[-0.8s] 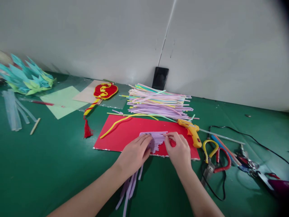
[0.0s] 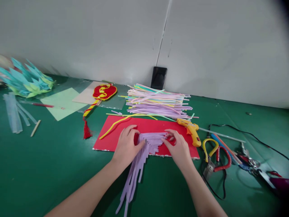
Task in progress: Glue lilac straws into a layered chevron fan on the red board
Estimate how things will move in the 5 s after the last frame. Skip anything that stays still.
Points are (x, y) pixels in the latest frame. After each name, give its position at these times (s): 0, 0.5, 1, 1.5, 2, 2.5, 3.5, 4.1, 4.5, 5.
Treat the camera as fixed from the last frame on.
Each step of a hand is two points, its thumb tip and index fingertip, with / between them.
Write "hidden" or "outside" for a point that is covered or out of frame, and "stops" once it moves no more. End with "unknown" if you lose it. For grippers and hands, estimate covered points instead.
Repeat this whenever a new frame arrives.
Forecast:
lilac chevron straw fan: (144, 151) (140, 151) (136, 158) (135, 158) (135, 159) (134, 159) (135, 156) stops
yellow hot glue gun: (191, 128) (191, 128) (191, 128) (191, 128) (192, 128) (194, 127) (175, 130) stops
left hand: (142, 139)/(140, 134) (142, 136)/(143, 129) (147, 143)/(146, 144) (147, 142)/(146, 144) (146, 143)/(146, 144) (145, 142)/(146, 143) (145, 138)/(144, 141) stops
right hand: (164, 138)/(165, 132) (164, 138)/(167, 132) (159, 143)/(159, 138) (183, 130)/(181, 127) (184, 131)/(195, 132) (187, 135)/(194, 131) (175, 141)/(181, 133) (176, 141)/(179, 132) stops

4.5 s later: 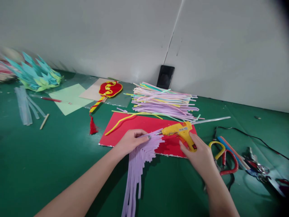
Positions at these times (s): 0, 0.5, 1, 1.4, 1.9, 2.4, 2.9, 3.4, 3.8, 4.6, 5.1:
yellow hot glue gun: (182, 130) (183, 130) (184, 130) (185, 130) (185, 130) (185, 130) (186, 129) (188, 129) (191, 128) (186, 129) (186, 129)
right hand: (182, 141)/(184, 133) (183, 141)/(184, 134) (184, 140)/(186, 133) (185, 140)/(187, 133) (185, 140)/(187, 133) (185, 140)/(187, 133) (186, 140)/(187, 136) (187, 141)/(190, 134) (186, 140)/(192, 132) (185, 140)/(188, 134) (185, 140)/(188, 134)

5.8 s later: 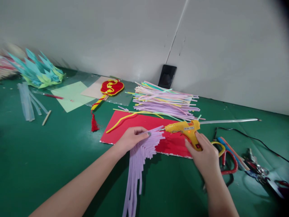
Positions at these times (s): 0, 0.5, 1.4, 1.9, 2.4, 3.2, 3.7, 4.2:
lilac chevron straw fan: (141, 151) (141, 151) (142, 154) (144, 156) stops
yellow hot glue gun: (189, 128) (195, 127) (198, 132) stops
left hand: (151, 134)/(149, 137) (150, 133)/(149, 137) (154, 137)/(152, 140) (155, 139)/(154, 141) stops
right hand: (187, 139)/(190, 133) (191, 138)/(196, 130) (179, 137)/(175, 139) (166, 141)/(166, 141) (165, 141)/(165, 141) (165, 141)/(166, 141) (166, 142)/(168, 138) (166, 141)/(167, 138)

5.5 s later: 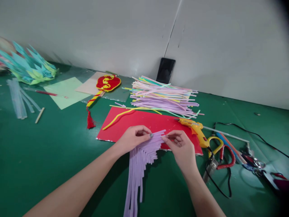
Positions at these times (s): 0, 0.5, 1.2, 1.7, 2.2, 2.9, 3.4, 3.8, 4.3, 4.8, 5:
right hand: (164, 137)/(169, 136) (163, 138)/(168, 136) (162, 136)/(159, 139) (175, 133)/(177, 139) (160, 137)/(160, 139) stops

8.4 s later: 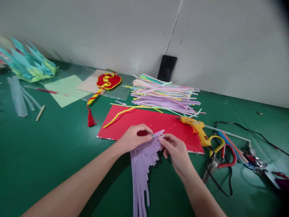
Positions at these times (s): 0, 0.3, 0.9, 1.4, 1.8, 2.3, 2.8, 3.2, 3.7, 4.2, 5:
lilac chevron straw fan: (143, 156) (143, 157) (143, 157) (144, 157) (149, 154) (149, 131) (157, 128) (161, 128) (155, 120) stops
yellow hot glue gun: (198, 126) (198, 126) (198, 126) (198, 126) (198, 126) (198, 126) (198, 126) (198, 126) (198, 126) (202, 126) (228, 129)
left hand: (153, 136)/(153, 136) (153, 137)/(153, 137) (152, 137)/(153, 137) (153, 137)/(153, 137) (154, 139)/(153, 139) (141, 119)/(141, 118) (145, 119)/(145, 120) (133, 116)/(136, 122) (149, 134)/(155, 124) unknown
right hand: (159, 137)/(159, 139) (159, 138)/(158, 138) (159, 138)/(158, 138) (159, 138)/(158, 139) (165, 135)/(165, 135) (176, 130)/(171, 132) (178, 128)/(174, 134) (183, 127)/(178, 134) (186, 120)/(186, 117) (197, 128)/(201, 124) (224, 132)/(228, 130)

